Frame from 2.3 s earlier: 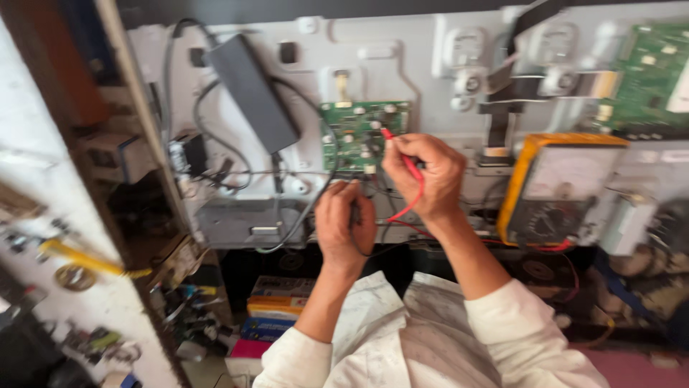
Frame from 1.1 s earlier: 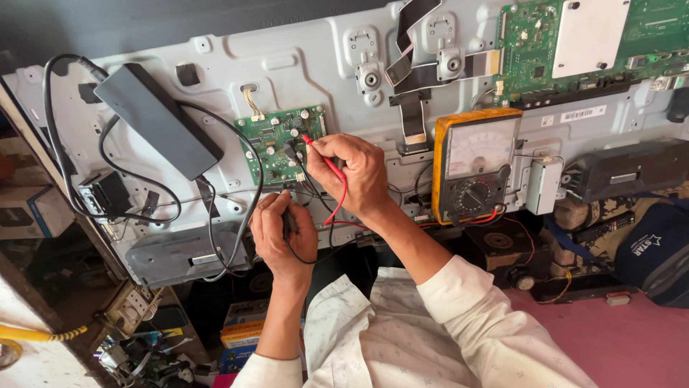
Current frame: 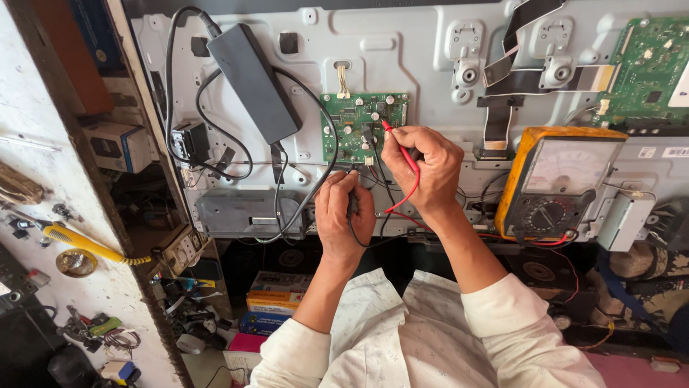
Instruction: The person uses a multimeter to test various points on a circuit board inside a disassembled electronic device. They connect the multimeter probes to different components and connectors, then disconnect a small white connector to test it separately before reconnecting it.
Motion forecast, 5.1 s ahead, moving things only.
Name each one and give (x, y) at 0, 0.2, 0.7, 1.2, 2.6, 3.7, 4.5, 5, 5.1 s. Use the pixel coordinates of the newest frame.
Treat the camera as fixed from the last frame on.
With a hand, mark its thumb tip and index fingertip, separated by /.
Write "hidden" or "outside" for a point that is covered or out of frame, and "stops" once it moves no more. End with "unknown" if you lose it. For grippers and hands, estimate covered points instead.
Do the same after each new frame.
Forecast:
red multimeter probe: (402, 148) (402, 148) (438, 150) (422, 153) (408, 145) (412, 147) (437, 147) (464, 227) (466, 244)
black multimeter probe: (352, 197) (352, 197) (352, 198) (351, 197) (350, 196) (351, 197) (351, 201) (352, 212) (351, 216)
left hand: (357, 186)/(354, 173) (357, 186)/(354, 173) (357, 186)/(354, 173) (356, 187)/(352, 173) (355, 186)/(352, 172) (355, 186)/(352, 173) (356, 188)/(351, 175) (356, 197)/(351, 183) (356, 202)/(351, 187)
right hand: (389, 138)/(400, 141) (388, 137)/(400, 140) (427, 135)/(436, 131) (410, 138)/(423, 143) (395, 129)/(407, 136) (400, 128)/(413, 136) (417, 137)/(420, 131) (445, 225)/(436, 216) (442, 250)/(439, 241)

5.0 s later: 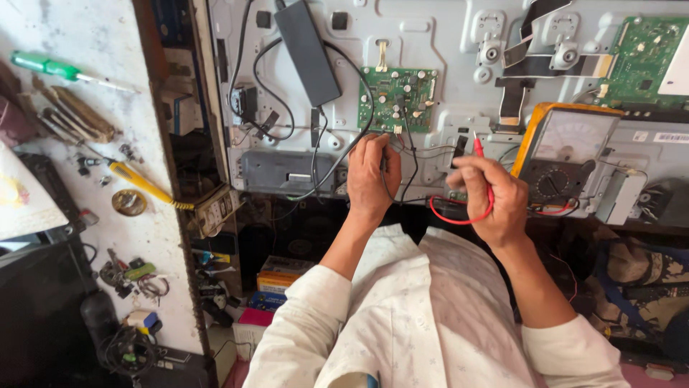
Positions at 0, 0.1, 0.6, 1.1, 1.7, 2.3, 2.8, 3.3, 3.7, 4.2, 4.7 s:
red multimeter probe: (482, 167) (483, 181) (468, 196) (464, 203) (596, 295) (523, 297) (578, 243) (563, 264) (555, 274) hidden hidden
black multimeter probe: (384, 160) (384, 161) (380, 163) (398, 196) (532, 318) (470, 307) (544, 246) hidden hidden hidden hidden
yellow analog multimeter: (563, 157) (563, 157) (563, 157) (563, 157) (563, 157) (563, 157) (563, 157) (563, 157) (563, 157) (564, 159) (535, 336)
left hand: (388, 148)/(387, 132) (389, 150)/(387, 134) (388, 153)/(386, 136) (405, 187)/(403, 173) (512, 315)/(521, 299) (464, 319)/(446, 290) (439, 263)/(434, 244) (433, 258)/(432, 245) (425, 272)/(425, 257) (436, 278)/(438, 264) (498, 307)/(513, 288)
right hand: (466, 165)/(459, 160) (463, 185)/(460, 180) (442, 202)/(447, 195) (438, 209)/(440, 196) (587, 324)/(565, 298) (499, 310)/(494, 300) (549, 243)/(558, 237) unknown

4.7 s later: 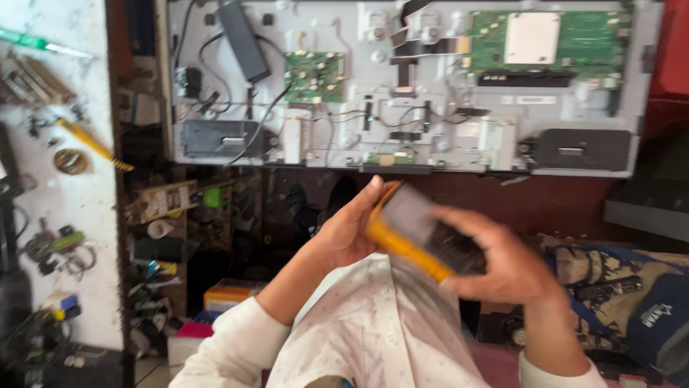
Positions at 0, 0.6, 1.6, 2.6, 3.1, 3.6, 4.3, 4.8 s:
yellow analog multimeter: (426, 236) (435, 305) (468, 262) (567, 352) (565, 332) (527, 331) hidden hidden
left hand: (378, 192)/(400, 191) (406, 279)/(432, 252) (431, 252)/(450, 207) (492, 287)/(504, 263) (471, 272)/(472, 247) (346, 279)/(336, 276) (287, 201)/(305, 206) (284, 200)/(292, 204)
right hand: (446, 288)/(436, 207) (459, 265)/(455, 260) (493, 309)/(467, 254) (560, 345)/(555, 339) (552, 323)/(539, 332) (441, 268)/(440, 276) (420, 196)/(420, 189) (456, 158)/(455, 158)

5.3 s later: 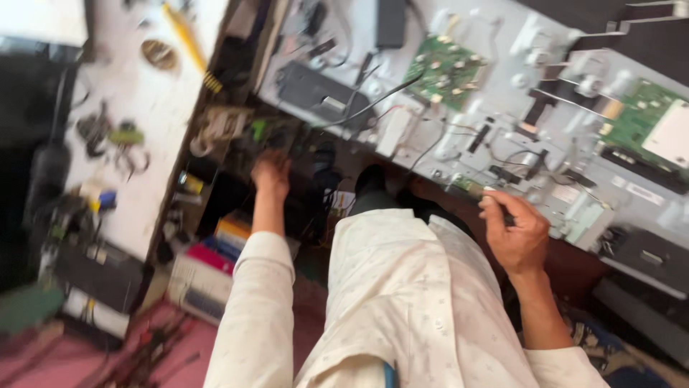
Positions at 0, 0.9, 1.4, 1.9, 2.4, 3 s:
black power cord with plug: (420, 73) (413, 75) (416, 76) (414, 73) (412, 50) (418, 44)
left hand: (271, 134)/(272, 128) (223, 109)/(234, 89) (232, 114)/(237, 99) (239, 103)/(246, 89) (318, 168)/(318, 182) (380, 52)/(372, 36)
right hand: (491, 200)/(491, 193) (460, 229)/(463, 222) (453, 224)/(456, 217) (456, 216)/(459, 209) (474, 191)/(477, 182) (438, 180)/(439, 173)

